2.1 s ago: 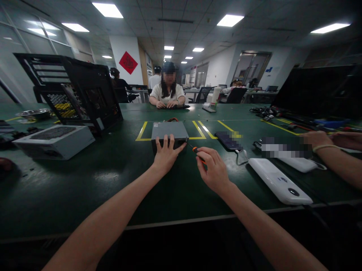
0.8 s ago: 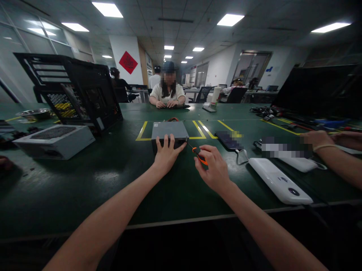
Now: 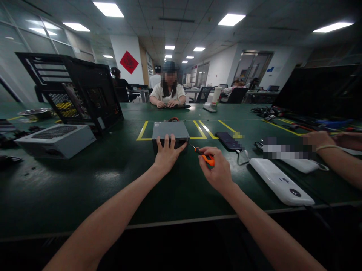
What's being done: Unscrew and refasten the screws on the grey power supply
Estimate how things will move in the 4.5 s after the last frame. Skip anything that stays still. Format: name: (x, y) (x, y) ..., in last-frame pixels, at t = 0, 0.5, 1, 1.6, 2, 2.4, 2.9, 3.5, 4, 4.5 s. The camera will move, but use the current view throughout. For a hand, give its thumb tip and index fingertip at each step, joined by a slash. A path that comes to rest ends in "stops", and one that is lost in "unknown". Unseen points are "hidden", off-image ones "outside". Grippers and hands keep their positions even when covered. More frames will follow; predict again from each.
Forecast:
grey power supply: (170, 134) (170, 134) (170, 134) (170, 133) (170, 134) (171, 134) (171, 134) (170, 137) (164, 152) (160, 166)
orange and black screwdriver: (203, 154) (201, 156) (202, 155) (200, 158) (201, 158) (199, 158) (195, 159) (213, 147) (203, 152) (187, 146)
right hand: (202, 158)/(202, 155) (199, 160)/(201, 157) (199, 158)/(201, 154) (198, 160)/(197, 160) (198, 161)/(199, 162) (199, 162)/(198, 161) (195, 164)/(193, 161) (209, 150)/(205, 146) (200, 152)/(197, 153) (185, 145)/(180, 143)

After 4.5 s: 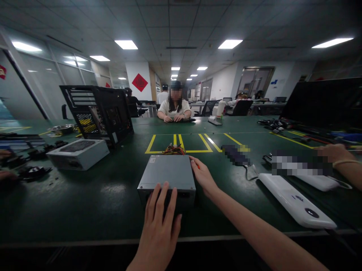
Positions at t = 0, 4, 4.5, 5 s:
grey power supply: (168, 179) (57, 211) (95, 181) (127, 156)
orange and black screwdriver: (192, 160) (116, 196) (140, 173) (161, 152)
right hand: (191, 159)/(186, 157) (85, 220)/(105, 188) unknown

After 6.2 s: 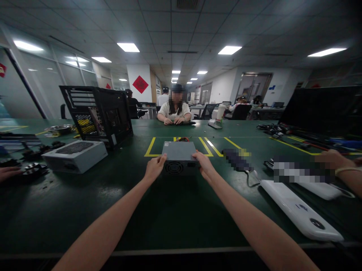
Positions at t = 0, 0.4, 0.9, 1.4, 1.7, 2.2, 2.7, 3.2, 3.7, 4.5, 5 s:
orange and black screwdriver: hidden hidden (201, 156) (198, 157) (194, 153) (210, 151) (213, 175) (204, 190) (201, 203) (191, 209) (189, 211)
left hand: (166, 154)/(164, 166) (166, 153)/(165, 164) (159, 150)/(164, 152) (184, 168)/(190, 173) (179, 164)/(185, 170) (178, 180)/(183, 178) (182, 181)/(182, 181) (180, 182)/(178, 180) (175, 168)/(176, 169) (173, 168)/(175, 161) (171, 172)/(174, 161)
right hand: (193, 155)/(193, 155) (192, 153)/(192, 152) (200, 150)/(199, 151) (197, 151)/(196, 152) (190, 153)/(189, 153) (204, 150)/(204, 146) (213, 178)/(210, 167) (204, 195)/(201, 185) (201, 211)/(197, 200) (194, 220)/(187, 208) (190, 216)/(187, 204)

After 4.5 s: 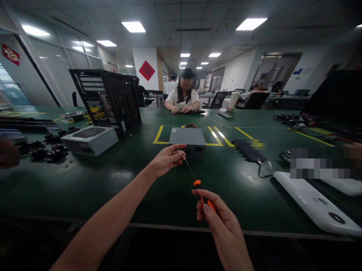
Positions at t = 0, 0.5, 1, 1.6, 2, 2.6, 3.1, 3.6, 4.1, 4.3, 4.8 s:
orange and black screwdriver: (202, 193) (200, 195) (193, 197) (190, 198) (197, 198) (201, 197) (201, 180) (199, 177) (204, 176) (207, 174) (212, 161)
left hand: (184, 154)/(185, 147) (182, 157)/(185, 147) (182, 155)/(184, 150) (185, 156)/(182, 159) (192, 155)/(193, 157) (195, 156)/(195, 160) (187, 152)/(193, 154) (187, 153)/(193, 155) (186, 155)/(189, 153) (187, 156)/(190, 154) (188, 157)/(193, 154)
right hand: (206, 203)/(198, 192) (202, 199)/(198, 188) (190, 195)/(189, 189) (189, 191)/(185, 190) (195, 189)/(193, 191) (200, 186)/(197, 188) (200, 171)/(199, 172) (197, 168)/(197, 169) (202, 171)/(204, 167) (206, 170)/(212, 167) (211, 159)/(212, 158)

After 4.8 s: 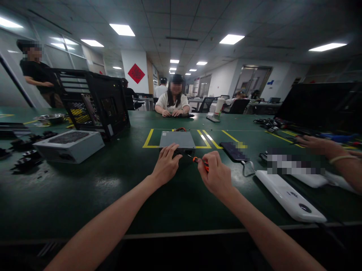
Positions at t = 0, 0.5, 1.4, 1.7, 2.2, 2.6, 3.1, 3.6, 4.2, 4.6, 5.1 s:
orange and black screwdriver: (201, 163) (197, 164) (195, 169) (195, 169) (194, 169) (195, 169) (197, 168) stops
right hand: (200, 161)/(201, 161) (197, 172)/(191, 171) (193, 179)/(187, 179) (193, 180)/(186, 180) (194, 179)/(188, 177) (195, 177)/(189, 176) (196, 176)/(192, 175) (197, 176)/(191, 175) (197, 175)/(191, 174) (197, 176)/(191, 175) (198, 174)/(191, 172)

